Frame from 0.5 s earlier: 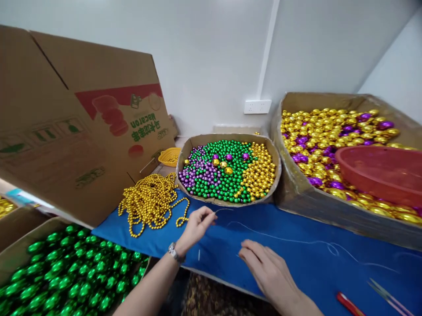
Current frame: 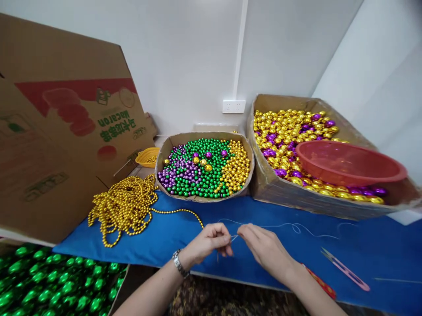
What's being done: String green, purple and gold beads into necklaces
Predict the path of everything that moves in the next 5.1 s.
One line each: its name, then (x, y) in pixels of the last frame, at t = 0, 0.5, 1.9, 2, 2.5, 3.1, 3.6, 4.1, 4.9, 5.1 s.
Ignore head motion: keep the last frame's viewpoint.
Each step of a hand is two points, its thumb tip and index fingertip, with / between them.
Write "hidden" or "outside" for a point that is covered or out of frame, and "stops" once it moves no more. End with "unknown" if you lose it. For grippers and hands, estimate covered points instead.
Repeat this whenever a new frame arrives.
thin white thread: (277, 226) (278, 225) (279, 226) (278, 226) (279, 226) (279, 226) (280, 227) (293, 227) (264, 225) (278, 226)
left hand: (232, 237)/(229, 240) (228, 231)/(227, 234) (233, 236)/(230, 242) (233, 235)/(231, 241) (234, 240)/(239, 245) (238, 233)/(233, 240) (234, 235)/(230, 244) (231, 236)/(233, 224) (197, 239)/(199, 239) (190, 248)/(194, 247)
right hand: (244, 235)/(238, 237) (242, 246)/(239, 252) (239, 242)/(231, 233) (239, 243)/(231, 235) (240, 239)/(234, 242) (240, 234)/(235, 236) (252, 225)/(250, 226) (263, 224)/(259, 220) (286, 236)/(283, 236) (280, 257)/(280, 260)

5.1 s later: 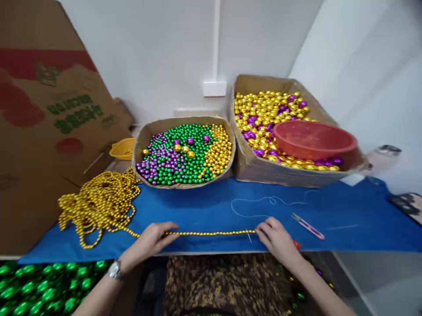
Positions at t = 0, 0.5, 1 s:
left hand: (177, 233)/(181, 231) (176, 237)/(178, 240) (170, 237)/(172, 238)

